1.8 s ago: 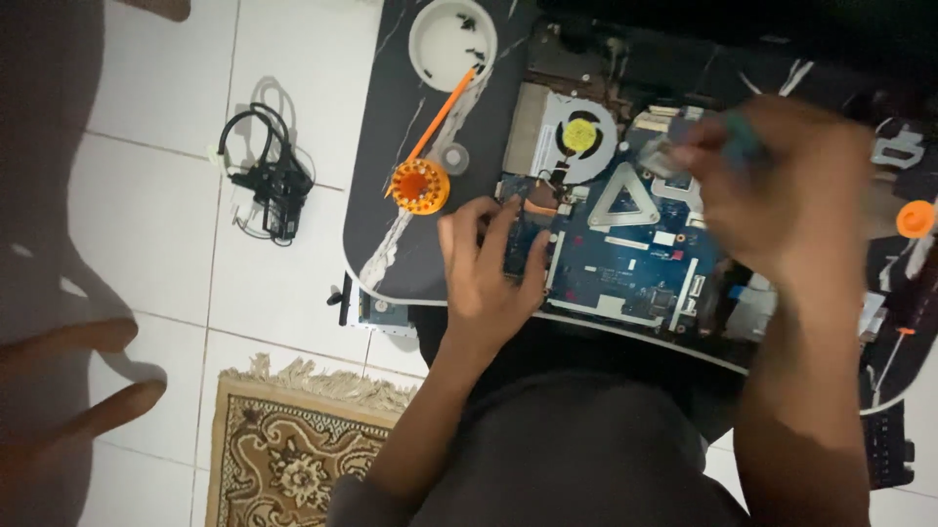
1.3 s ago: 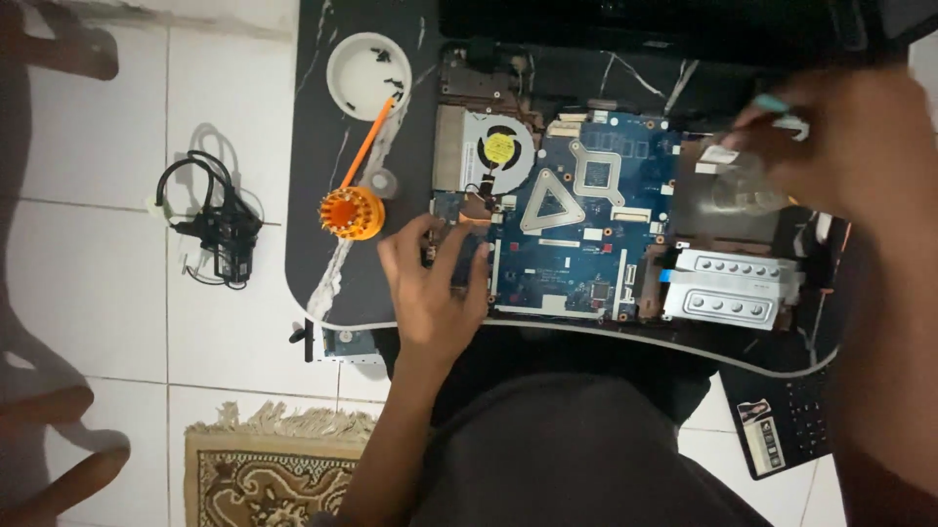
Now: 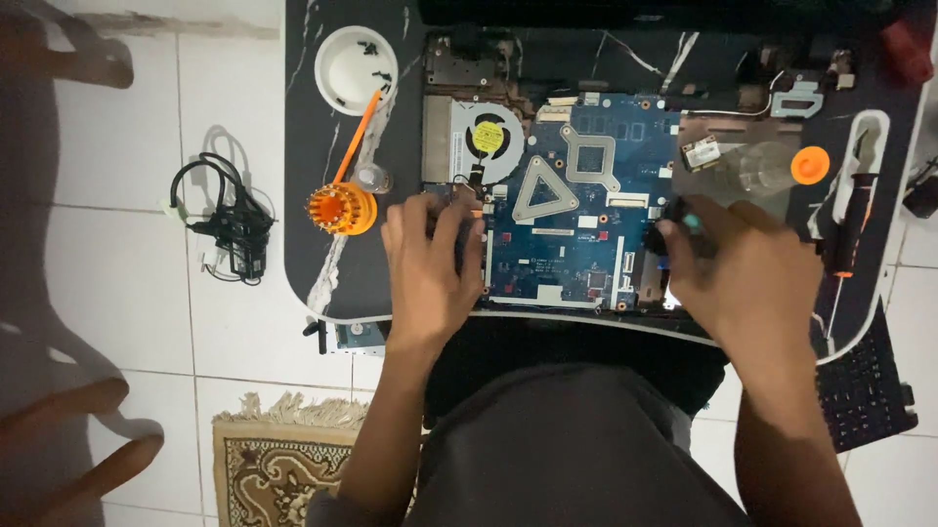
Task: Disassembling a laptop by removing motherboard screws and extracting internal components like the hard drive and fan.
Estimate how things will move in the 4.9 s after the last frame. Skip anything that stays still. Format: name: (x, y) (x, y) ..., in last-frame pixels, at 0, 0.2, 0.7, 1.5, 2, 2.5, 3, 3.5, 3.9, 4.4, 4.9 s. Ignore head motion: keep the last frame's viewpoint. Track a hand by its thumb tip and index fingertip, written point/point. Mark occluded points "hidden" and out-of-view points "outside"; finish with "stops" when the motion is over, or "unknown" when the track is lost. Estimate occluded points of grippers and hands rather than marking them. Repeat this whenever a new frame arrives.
teal pry tool: (692, 225) (690, 212) (703, 197) (696, 193) (702, 193) (702, 197) (702, 195) (699, 190) (697, 188) (697, 203) (700, 206)
left hand: (475, 228)/(473, 200) (472, 226)/(474, 203) (472, 225)/(475, 208) (502, 301)/(477, 212) (492, 304)/(476, 217) (477, 315)/(401, 244) (489, 318)/(419, 243) (532, 316)/(489, 217) (534, 312)/(498, 206) (536, 309)/(498, 203) (539, 309)/(494, 214)
right hand: (678, 226)/(687, 191) (668, 215)/(689, 187) (675, 200)/(693, 195) (685, 195)/(702, 194) (692, 188)/(706, 185) (690, 188)/(706, 195) (702, 190)/(710, 187) (698, 183)/(710, 190) (691, 182)/(708, 191) (685, 200)/(703, 192) (685, 202)/(696, 190)

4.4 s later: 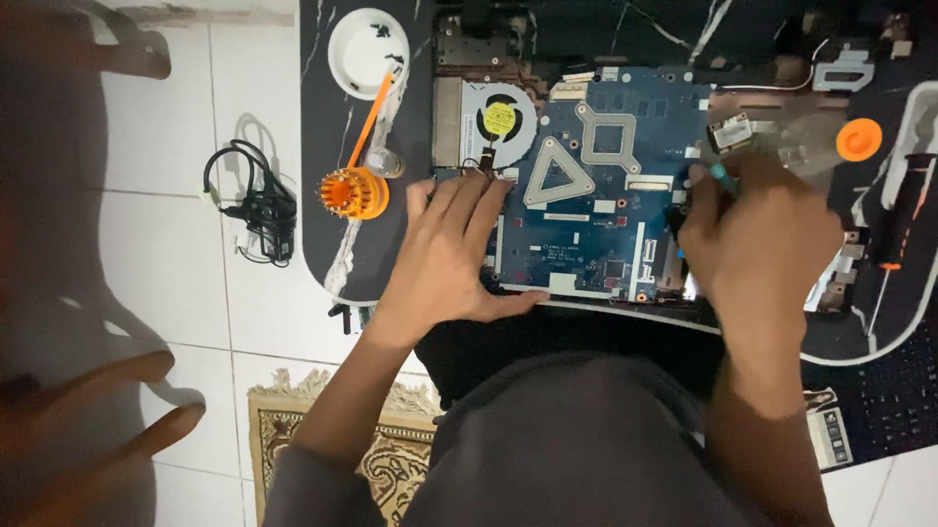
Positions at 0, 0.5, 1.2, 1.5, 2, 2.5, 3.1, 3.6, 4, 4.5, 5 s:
teal pry tool: (724, 180) (726, 184) (716, 186) (681, 216) (623, 265) (566, 313) (578, 274) (589, 237) (649, 194) (724, 140) (736, 138)
left hand: (544, 290)/(505, 179) (547, 290)/(501, 191) (543, 296)/(498, 195) (541, 293)/(491, 192) (533, 280)/(479, 247) (536, 278)/(461, 263) (534, 285)/(449, 259) (508, 285)/(435, 245) (421, 237)/(421, 216) (427, 231)/(422, 212) (428, 228)/(426, 207)
right hand: (711, 177)/(731, 168) (710, 179)/(723, 165) (706, 179)/(721, 174) (694, 180)/(725, 140) (551, 288)/(527, 249) (576, 293)/(549, 269) (551, 294)/(525, 244) (553, 223)/(550, 183) (675, 152)/(731, 92) (703, 153)/(724, 112) (721, 156)/(745, 110)

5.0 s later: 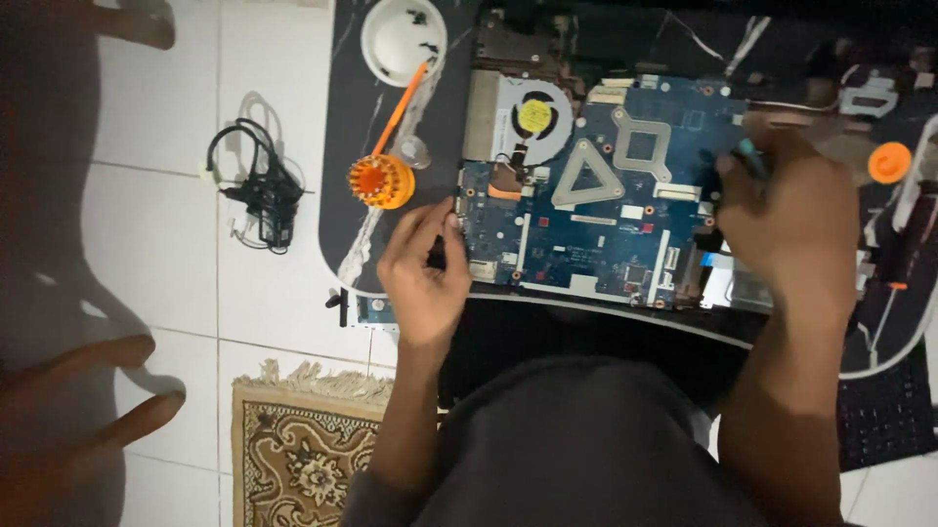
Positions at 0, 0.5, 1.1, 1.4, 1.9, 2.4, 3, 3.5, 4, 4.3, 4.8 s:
teal pry tool: (750, 155) (745, 160) (744, 169) (750, 164) (747, 167) (752, 165) (740, 164) stops
right hand: (736, 172)/(760, 130) (737, 170)/(755, 147) (730, 170)/(746, 190) (727, 162)/(746, 185) (723, 163)/(746, 194) (727, 166)/(747, 196) (720, 158)/(735, 189) (725, 167)/(735, 167) (726, 167)/(740, 179) (731, 168)/(762, 157) (713, 163)/(759, 155)

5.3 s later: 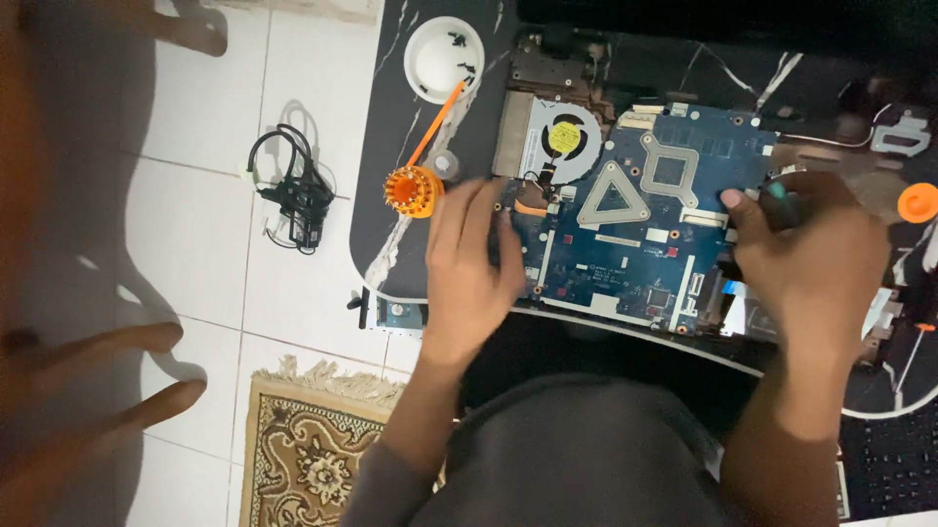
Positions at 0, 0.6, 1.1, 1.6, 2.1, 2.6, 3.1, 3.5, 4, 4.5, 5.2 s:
teal pry tool: (780, 198) (791, 201) (782, 206) (782, 206) (773, 208) (775, 208) (775, 211) (773, 210) stops
left hand: (506, 225)/(503, 182) (529, 99)/(536, 92) (540, 86)/(544, 74) (528, 96)/(543, 84) (518, 101)/(538, 87) (522, 107)/(536, 91) (518, 101)/(537, 76) (526, 128)/(534, 109) (526, 127)/(533, 110) (532, 106)/(545, 80) (530, 103)/(541, 98)

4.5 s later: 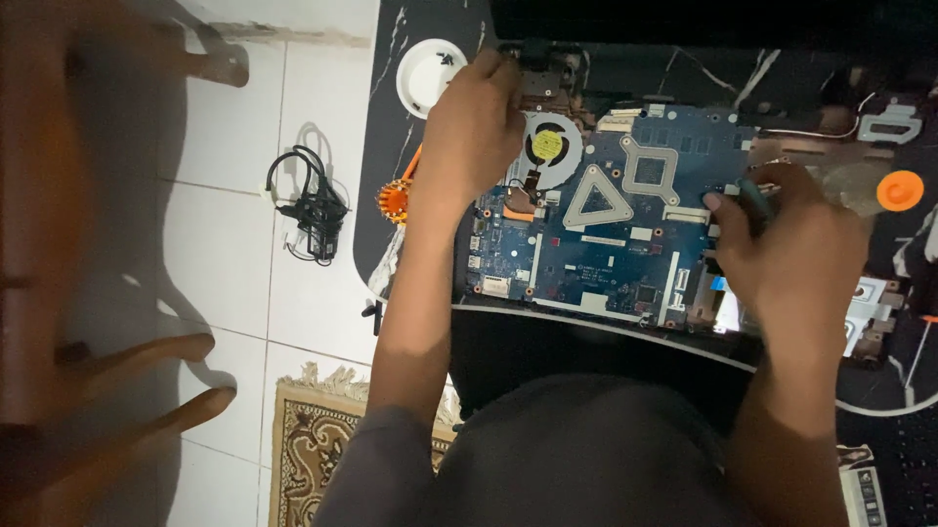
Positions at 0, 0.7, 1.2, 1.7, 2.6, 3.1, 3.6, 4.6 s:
left hand: (509, 109)/(520, 83) (507, 106)/(518, 101) (508, 99)/(518, 87) (507, 106)/(517, 101) (508, 107)/(516, 103) (506, 115)/(519, 98) (508, 114)/(522, 88) (520, 129)/(533, 117)

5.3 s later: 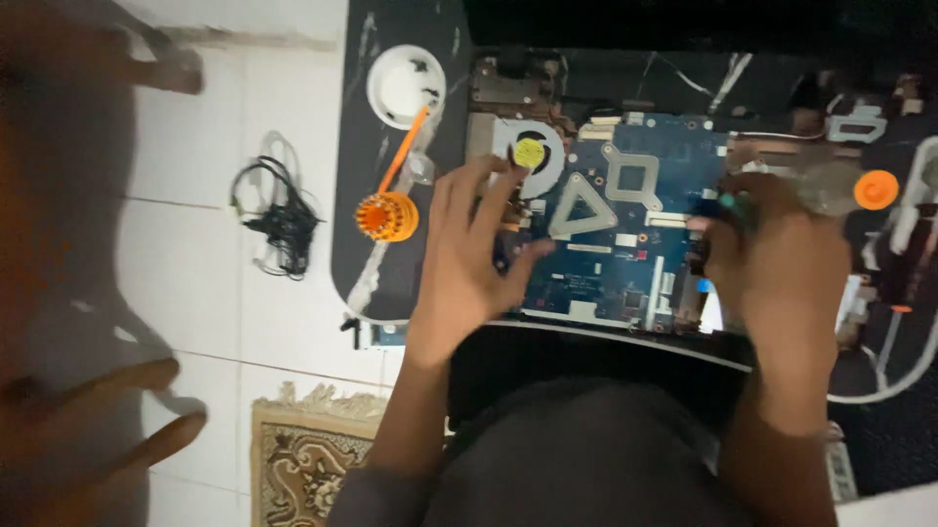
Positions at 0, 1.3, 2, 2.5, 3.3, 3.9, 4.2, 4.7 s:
teal pry tool: (730, 203) (678, 217) hidden hidden (728, 198) stops
black and orange screwdriver: (901, 297) (901, 297) (901, 297) (901, 297) (901, 297) (901, 297) (900, 228) outside
left hand: (550, 246)/(527, 175) (602, 316)/(556, 242) (515, 229)/(510, 203) (511, 231)/(522, 204) (506, 236)/(507, 215) (505, 237)/(509, 209) stops
right hand: (720, 223)/(741, 188) (666, 217)/(634, 229) (760, 283)/(740, 240) (689, 278)/(713, 243) (721, 252)/(721, 227) outside (898, 256)/(924, 256) outside

